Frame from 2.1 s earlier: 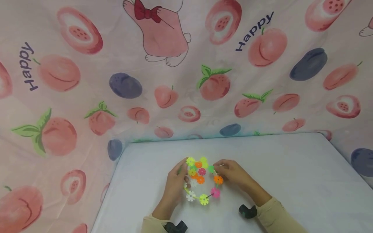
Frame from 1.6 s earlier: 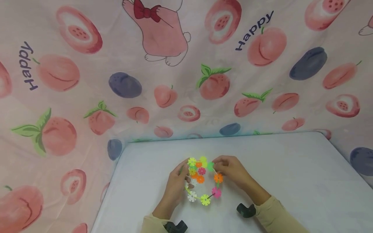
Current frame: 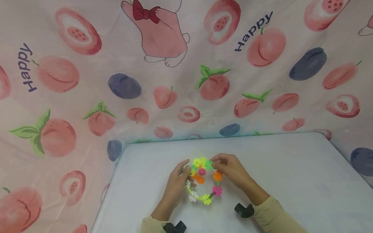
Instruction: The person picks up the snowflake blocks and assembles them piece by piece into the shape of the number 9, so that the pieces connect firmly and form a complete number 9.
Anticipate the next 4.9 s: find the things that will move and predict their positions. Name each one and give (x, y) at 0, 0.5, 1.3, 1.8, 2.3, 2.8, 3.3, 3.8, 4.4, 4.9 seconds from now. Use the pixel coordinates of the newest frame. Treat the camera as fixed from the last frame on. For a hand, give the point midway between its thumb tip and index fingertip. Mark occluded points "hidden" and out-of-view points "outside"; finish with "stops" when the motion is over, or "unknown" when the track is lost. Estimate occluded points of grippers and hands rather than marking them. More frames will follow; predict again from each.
multicolored snowflake block ring: (204, 181) (204, 176) (201, 170) (196, 167) (194, 163) (190, 164) (186, 163) (184, 162) (182, 165) (181, 168)
yellow snowflake block: (203, 161) (203, 161) (203, 161) (203, 161) (203, 161) (203, 161) (204, 162) (205, 162) (206, 163) (208, 168)
left hand: (191, 163) (193, 170) (197, 173) (193, 175) (191, 173) (190, 169) (186, 164) (185, 163) (188, 166) (192, 173)
right hand: (212, 163) (214, 159) (213, 153) (211, 155) (209, 162) (206, 167) (205, 164) (205, 163) (206, 163) (209, 167)

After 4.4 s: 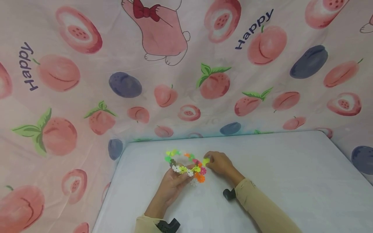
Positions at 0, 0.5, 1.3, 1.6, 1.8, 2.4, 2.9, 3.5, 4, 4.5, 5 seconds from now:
multicolored snowflake block ring: (183, 163) (181, 167) (180, 165) (178, 164) (178, 164) (178, 164) (179, 164) (179, 164) (177, 166) stops
yellow snowflake block: (206, 161) (208, 166) (208, 166) (204, 166) (201, 166) (197, 164) (198, 167) (198, 166) (205, 167) (207, 168) (208, 170)
left hand: (188, 165) (193, 171) (194, 167) (194, 166) (193, 166) (194, 167) (195, 167) (195, 167) (191, 164) (190, 165) (195, 171)
right hand: (206, 162) (209, 165) (207, 167) (205, 168) (204, 168) (199, 167) (198, 168) (198, 168) (204, 167) (208, 168) (209, 169)

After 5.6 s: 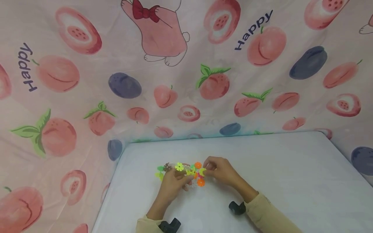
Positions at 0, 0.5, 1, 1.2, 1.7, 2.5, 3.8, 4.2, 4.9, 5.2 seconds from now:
multicolored snowflake block ring: (176, 172) (180, 177) (180, 179) (179, 179) (179, 177) (178, 177) stops
yellow snowflake block: (202, 172) (200, 164) (198, 166) (198, 167) (197, 168) stops
pink snowflake block: (200, 175) (200, 175) (200, 175) (200, 175) (200, 175) (200, 175) (200, 175) (202, 174) (205, 173) (205, 170)
right hand: (204, 170) (202, 163) (200, 164) (200, 164) (200, 166) (201, 171) (201, 168) (201, 174) (205, 172) (206, 168)

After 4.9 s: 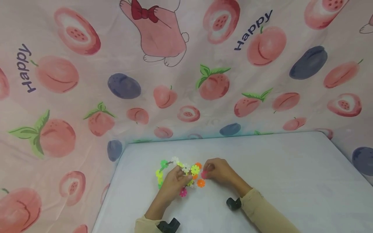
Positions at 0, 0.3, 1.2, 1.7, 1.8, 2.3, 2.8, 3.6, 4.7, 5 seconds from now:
pink snowflake block: (205, 174) (205, 170) (203, 167) (201, 168) (201, 168) (202, 168) (202, 169) (195, 165) (199, 172) (199, 172)
orange snowflake block: (201, 183) (201, 183) (201, 183) (201, 183) (201, 183) (201, 183) (201, 183) (201, 183) (205, 165) (204, 166)
left hand: (192, 172) (192, 175) (193, 178) (193, 178) (193, 178) (193, 177) (193, 178) (186, 176) (191, 180) (191, 179)
right hand: (205, 173) (206, 169) (202, 167) (202, 168) (202, 168) (203, 168) (203, 169) (202, 182) (205, 163) (205, 163)

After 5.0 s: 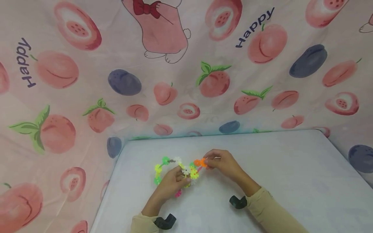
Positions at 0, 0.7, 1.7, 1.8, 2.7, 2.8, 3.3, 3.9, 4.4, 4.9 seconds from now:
multicolored snowflake block ring: (173, 175) (174, 175) (174, 175) (175, 175) (170, 174) (169, 174) (169, 172) (175, 168) (177, 168) (175, 164)
yellow snowflake block: (195, 174) (195, 175) (196, 172) (195, 173) (191, 172) (191, 172) (189, 176) (184, 177) stops
pink snowflake block: (199, 169) (200, 170) (200, 168) (199, 168) (195, 167) (196, 168) (195, 172) (189, 175) stops
orange snowflake block: (204, 163) (205, 164) (202, 165) (202, 165) (199, 163) (200, 163) (200, 167) (195, 172) stops
left hand: (191, 176) (191, 176) (191, 177) (190, 177) (185, 171) (185, 172) (190, 175) (188, 172) (188, 169) (194, 173)
right hand: (205, 160) (204, 161) (204, 162) (203, 161) (202, 156) (201, 158) (199, 165) (200, 167) (203, 166) (201, 162)

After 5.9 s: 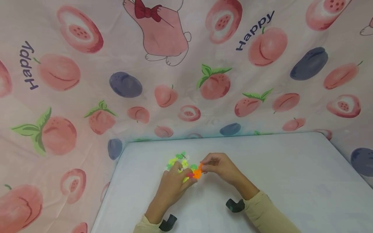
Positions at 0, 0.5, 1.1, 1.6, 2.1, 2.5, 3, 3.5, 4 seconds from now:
multicolored snowflake block ring: (178, 167) (178, 167) (176, 167) (171, 165) (169, 165) (169, 166) (170, 168) stops
right hand: (201, 167) (200, 169) (199, 164) (198, 163) (194, 171) (196, 170) (199, 166) stops

